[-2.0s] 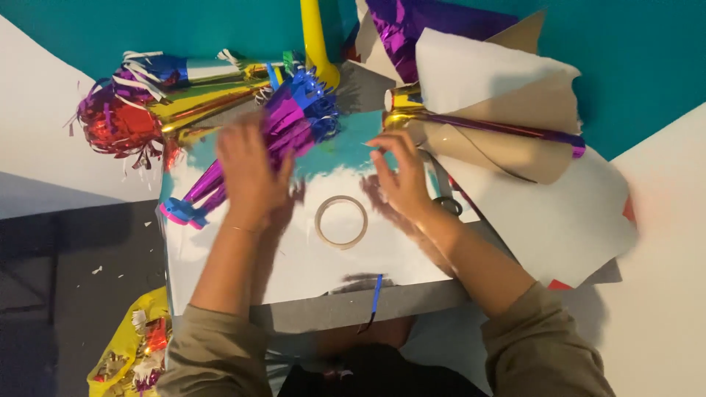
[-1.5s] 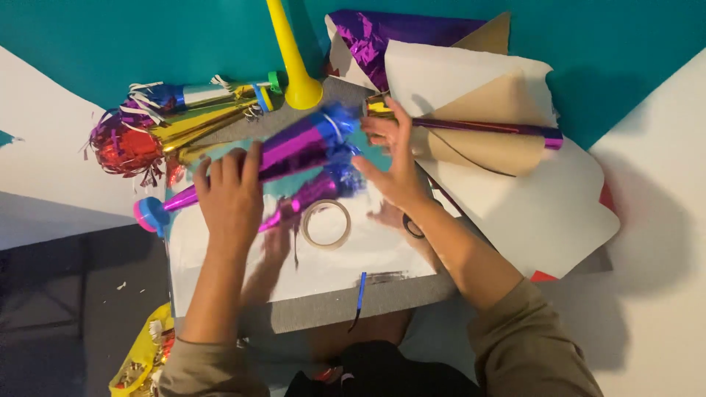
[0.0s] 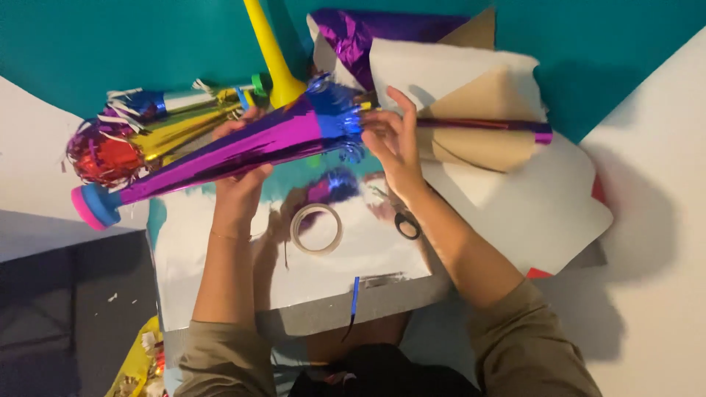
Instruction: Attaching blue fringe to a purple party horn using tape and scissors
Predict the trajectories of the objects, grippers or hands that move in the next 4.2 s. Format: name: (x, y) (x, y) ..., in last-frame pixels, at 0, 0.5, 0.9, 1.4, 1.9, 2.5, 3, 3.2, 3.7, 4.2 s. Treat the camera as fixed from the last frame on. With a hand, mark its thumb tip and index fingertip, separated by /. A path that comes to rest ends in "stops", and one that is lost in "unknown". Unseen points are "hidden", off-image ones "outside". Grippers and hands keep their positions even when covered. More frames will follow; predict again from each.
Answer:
purple party horn with blue fringe: (245, 151) (254, 142) (259, 158) (243, 151) (242, 143) (235, 139) (261, 133) stops
left hand: (275, 162)/(240, 125) (281, 165)/(266, 145) (331, 175)/(299, 157) (336, 181)/(287, 148) (348, 183)/(284, 149) (332, 170)/(247, 147) (347, 174)/(270, 140) stops
right hand: (361, 132)/(391, 88) (341, 161)/(368, 97) (344, 170)/(369, 104) (342, 173)/(366, 113) (344, 171)/(364, 128) (383, 127)/(414, 92) (346, 177)/(342, 169) (345, 171)/(342, 164) (343, 172)/(342, 165) (338, 170)/(339, 163)

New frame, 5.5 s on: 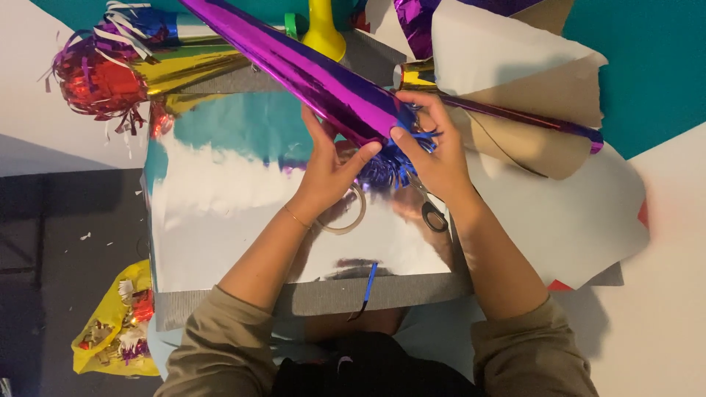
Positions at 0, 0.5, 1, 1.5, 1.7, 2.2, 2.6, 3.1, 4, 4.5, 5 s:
purple party horn with blue fringe: (303, 73) (300, 75) (302, 75) (232, 67) (221, 60) (286, 65) (305, 76) (325, 65) (270, 113) (276, 107) (278, 120)
left hand: (380, 143)/(309, 88) (369, 140)/(306, 91) (381, 149)/(308, 92) (237, 79)/(264, 79) (242, 95)/(268, 95) (331, 143)/(296, 79) (337, 148)/(310, 99) (332, 153)/(312, 106) (223, 165)/(206, 110) (240, 146)/(230, 86) (347, 239)/(326, 193)
right hand: (389, 132)/(397, 94) (376, 153)/(395, 93) (396, 123)/(403, 96) (414, 115)/(411, 89) (378, 130)/(374, 114) (402, 105)/(371, 98) (395, 116)/(379, 105) (368, 137)/(370, 112) (356, 143)/(359, 117) (352, 156)/(353, 132) (386, 133)/(383, 126)

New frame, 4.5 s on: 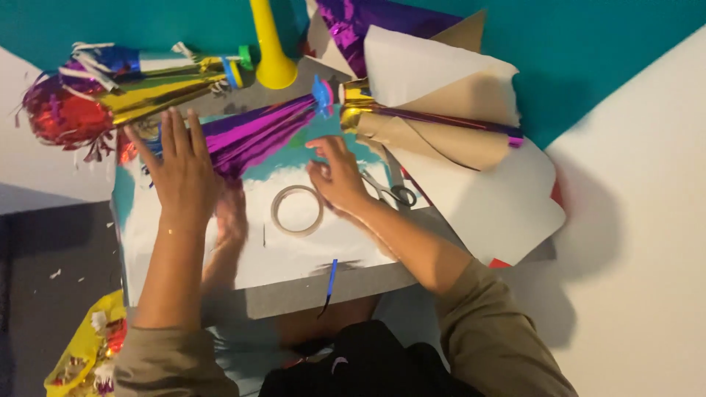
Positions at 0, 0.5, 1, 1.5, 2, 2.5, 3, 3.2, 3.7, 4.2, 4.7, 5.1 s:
black-handled scissors: (392, 193) (392, 193) (392, 193) (392, 193) (392, 193) (395, 200) (400, 210) (386, 200) stops
thin blue foil strip: (330, 285) (330, 285) (330, 285) (330, 285) (330, 285) (330, 285) (330, 285) (330, 285) (328, 289) (326, 223) hidden hidden
red foil sheet with white backing: (494, 204) (494, 204) (495, 204) (501, 194) (504, 201) (479, 207) stops
thin clear tape strip: hidden hidden hidden hidden hidden hidden hidden hidden hidden hidden (316, 260) (297, 280)
left hand: (204, 166)/(192, 111) (309, 240)/(286, 199) (309, 235)/(285, 199) (308, 233)/(286, 200) (306, 235)/(284, 198) (301, 230)/(296, 207) (301, 231)/(293, 208) (301, 232)/(291, 208) (298, 233)/(286, 221) (298, 233)/(284, 224) (301, 240)/(297, 218) (286, 256)/(291, 250)
right hand: (308, 167)/(307, 145) (334, 141)/(331, 136) (415, 191)/(423, 167) (436, 172)/(439, 171) (455, 164)/(451, 161) (386, 223)/(390, 192) (392, 228)/(395, 204) (375, 215)/(379, 190) (336, 277)/(334, 281) (370, 171)/(365, 169) (337, 201)/(331, 180) (299, 254)/(296, 254)

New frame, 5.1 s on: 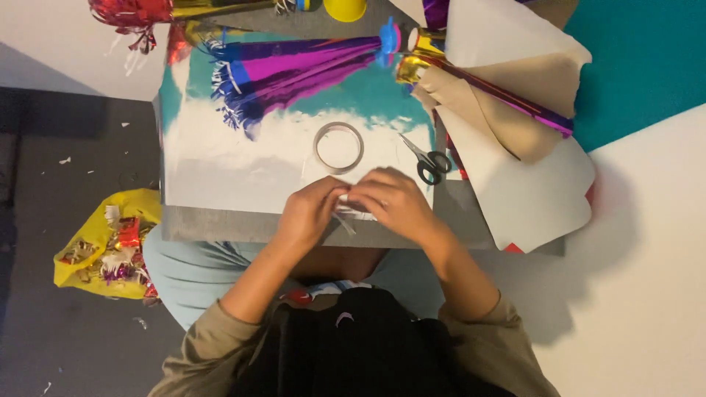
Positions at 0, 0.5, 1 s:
left hand: (340, 192)/(345, 188) (46, 181)/(62, 177) unknown
right hand: (354, 194)/(351, 193) (462, 123)/(468, 103) (545, 70)/(546, 66)

